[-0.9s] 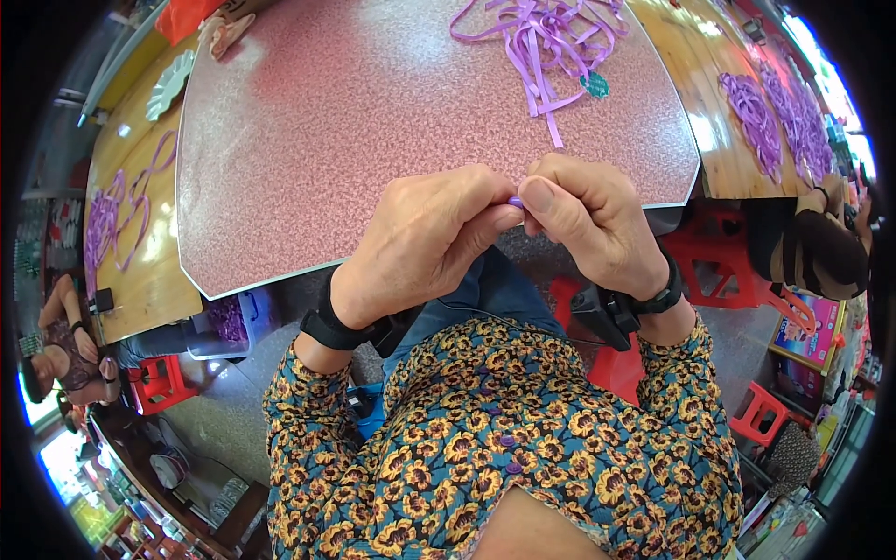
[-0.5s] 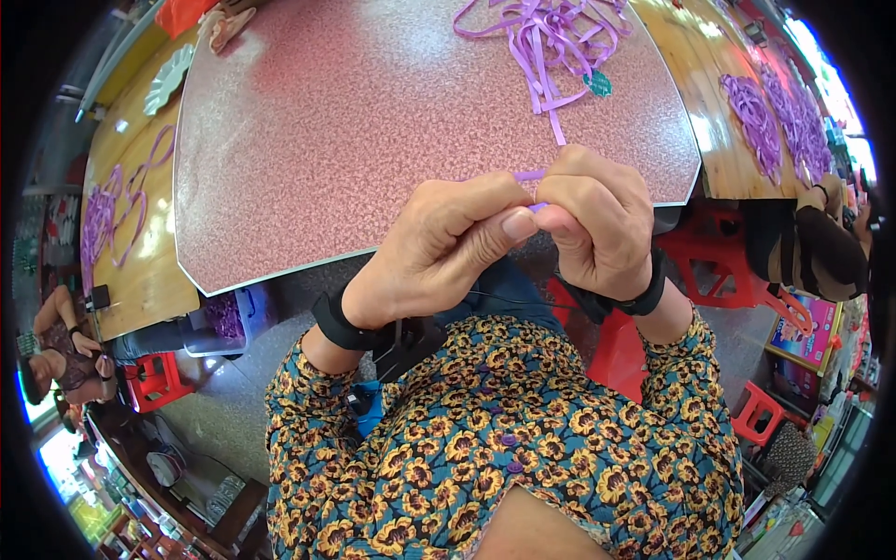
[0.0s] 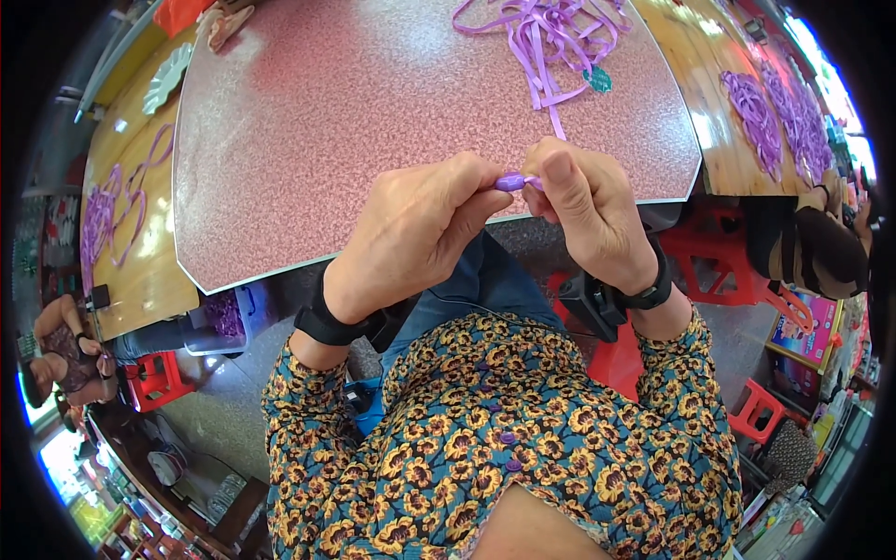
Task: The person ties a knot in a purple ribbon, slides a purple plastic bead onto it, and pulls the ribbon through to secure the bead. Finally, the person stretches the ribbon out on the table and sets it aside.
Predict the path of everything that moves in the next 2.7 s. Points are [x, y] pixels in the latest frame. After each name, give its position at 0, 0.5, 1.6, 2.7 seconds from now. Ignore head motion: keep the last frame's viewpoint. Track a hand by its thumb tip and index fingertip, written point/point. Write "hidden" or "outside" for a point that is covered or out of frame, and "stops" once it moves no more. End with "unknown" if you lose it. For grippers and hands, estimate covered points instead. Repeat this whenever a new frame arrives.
purple ribbon: [533, 182] hidden [520, 174] [497, 184]
purple plastic bead: [510, 183] [515, 190] [522, 189] [442, 172]
left hand: [504, 204]/[491, 185] [507, 208]/[502, 191] [523, 216]/[511, 191] [423, 180]/[424, 163]
right hand: [549, 159]/[543, 201] [536, 163]/[532, 204] [543, 173]/[534, 186] [541, 187]/[535, 166]

